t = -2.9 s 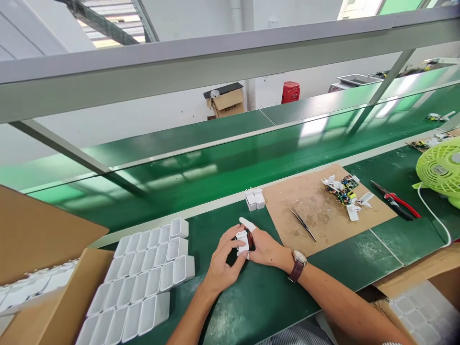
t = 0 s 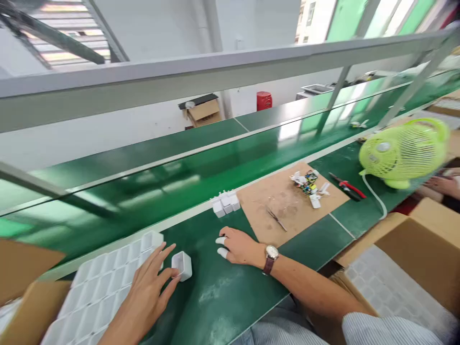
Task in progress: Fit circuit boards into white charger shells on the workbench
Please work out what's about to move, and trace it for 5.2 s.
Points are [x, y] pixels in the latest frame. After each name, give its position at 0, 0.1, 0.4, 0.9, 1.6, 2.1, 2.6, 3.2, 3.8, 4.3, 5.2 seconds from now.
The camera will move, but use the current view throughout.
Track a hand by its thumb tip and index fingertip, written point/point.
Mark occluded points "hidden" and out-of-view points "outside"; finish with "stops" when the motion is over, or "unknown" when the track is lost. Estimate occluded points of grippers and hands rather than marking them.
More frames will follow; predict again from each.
white charger shell: [182, 265] [205, 252] [208, 247] [206, 247] [203, 248] [202, 246] [197, 249] [198, 245] [197, 248] [197, 247] [208, 242]
circuit board with white plug cap: hidden hidden hidden [312, 188] [226, 241] [220, 237] [217, 237] [202, 237] [200, 241] [200, 240] [201, 244]
left hand: [178, 275]/[177, 277] [198, 261]/[197, 264] [206, 256]/[206, 257] [206, 259]/[207, 254] [203, 256]/[200, 238] [202, 259]/[193, 233] [207, 253]/[191, 233] [203, 249]/[195, 233] [202, 248]/[197, 231] stops
right hand: [220, 252]/[219, 245] [223, 254]/[223, 247] [268, 212]/[265, 203] [310, 194]/[311, 183] [236, 249]/[222, 231] [232, 239]/[216, 225] [229, 240]/[216, 225] [217, 242]/[204, 224] [219, 246]/[199, 229] [219, 246]/[200, 230] [214, 248]/[201, 238]

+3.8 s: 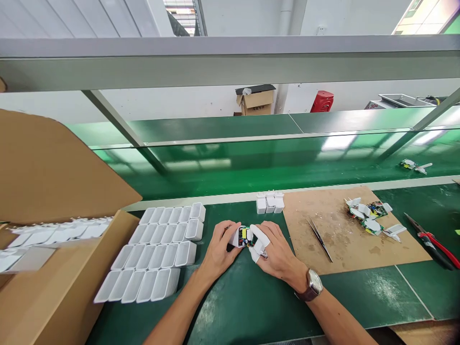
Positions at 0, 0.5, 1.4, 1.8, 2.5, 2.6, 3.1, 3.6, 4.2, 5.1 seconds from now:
white charger shell: [235, 238] [236, 237] [247, 238] [247, 237] [247, 236] [248, 236] [247, 237] [247, 236] [245, 240] [250, 239]
left hand: [240, 240]/[241, 223] [241, 242]/[242, 224] [242, 243]/[241, 220] [239, 245]/[228, 215] [246, 249]/[225, 215] [246, 249]/[226, 216] [241, 241]/[224, 215] [241, 240]/[226, 214] [249, 249]/[236, 224] [248, 250]/[249, 243]
right hand: [259, 247]/[250, 225] [259, 248]/[250, 225] [255, 247]/[247, 233] [253, 244]/[242, 236] [256, 243]/[243, 235] [255, 242]/[244, 232] [252, 245]/[247, 231] [253, 245]/[245, 232] [253, 236]/[248, 238] [250, 253]/[250, 220]

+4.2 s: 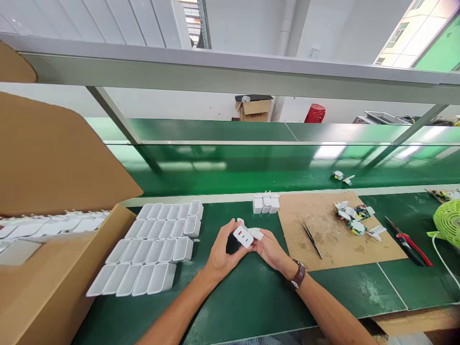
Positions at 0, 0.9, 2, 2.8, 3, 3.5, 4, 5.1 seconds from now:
white charger: [257, 205] [257, 205] [257, 205] [257, 205] [258, 205] [250, 180] [241, 169] hidden
white charger shell: [243, 236] [247, 235] [248, 238] [252, 205] [251, 206] [243, 179] [236, 167] hidden
row of white chargers: [267, 204] [267, 204] [267, 204] [267, 204] [264, 206] [256, 179] [249, 167] [231, 179]
white charger shell: [192, 226] [192, 226] [192, 226] [192, 226] [192, 226] hidden hidden [231, 236]
left hand: [246, 245]/[235, 220] [245, 246]/[247, 238] [246, 246]/[248, 240] [251, 209]/[250, 198] [249, 213]/[244, 186] [246, 187]/[241, 168] [240, 173]/[234, 161] [227, 242]/[226, 245]
right hand: [250, 231]/[245, 235] [246, 250]/[247, 218] [243, 252]/[247, 218] [258, 235]/[255, 220] [272, 215]/[277, 194] [265, 191]/[264, 178] [258, 180]/[261, 167] [268, 228]/[265, 219]

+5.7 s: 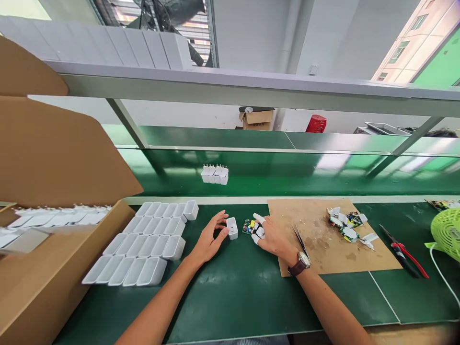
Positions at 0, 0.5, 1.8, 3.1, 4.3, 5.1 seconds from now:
circuit board with white plug cap: [250, 227] [250, 226] [235, 222] [233, 225] [231, 225] hidden
left hand: [226, 228]/[225, 212] [234, 237]/[227, 214] [232, 235]/[225, 212] [230, 234]/[227, 215] [230, 235]/[227, 215] [231, 239]/[213, 210]
right hand: [257, 235]/[253, 215] [256, 235]/[253, 214] [248, 232]/[238, 212] [246, 237]/[235, 218] [235, 242]/[235, 222] [242, 233]/[231, 228]

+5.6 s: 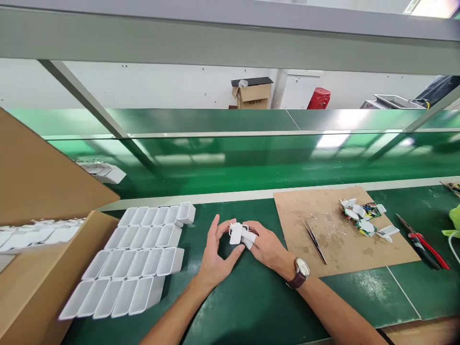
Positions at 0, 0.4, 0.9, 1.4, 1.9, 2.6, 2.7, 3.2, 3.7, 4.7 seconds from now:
left hand: [240, 245]/[218, 215] [231, 238]/[214, 215] [240, 250]/[215, 216] [236, 243]/[217, 216] [234, 241]/[218, 216] [241, 247]/[222, 223] [241, 247]/[223, 223] [247, 259]/[221, 217] [244, 261]/[219, 218] [242, 249]/[221, 224]

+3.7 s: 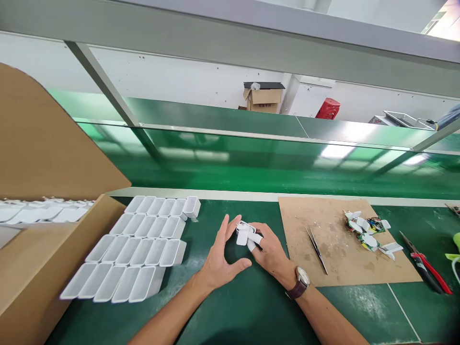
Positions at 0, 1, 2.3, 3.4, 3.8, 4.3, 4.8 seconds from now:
white charger shell: [247, 233] [244, 238] [246, 238] [240, 207] [274, 211] stops
white charger shell: [191, 206] [191, 206] [191, 206] [191, 206] [191, 206] [191, 206] [221, 212]
left hand: [247, 262]/[226, 216] [245, 249]/[229, 222] [245, 248]/[251, 240] [244, 215]/[240, 210] [278, 217]/[278, 214] [209, 182]/[201, 166] [220, 221]/[217, 223]
right hand: [252, 239]/[242, 231] [248, 235]/[239, 234] [241, 253]/[248, 216] [239, 254]/[238, 245] [237, 258]/[239, 253] [241, 257]/[241, 258] [244, 253]/[237, 239]

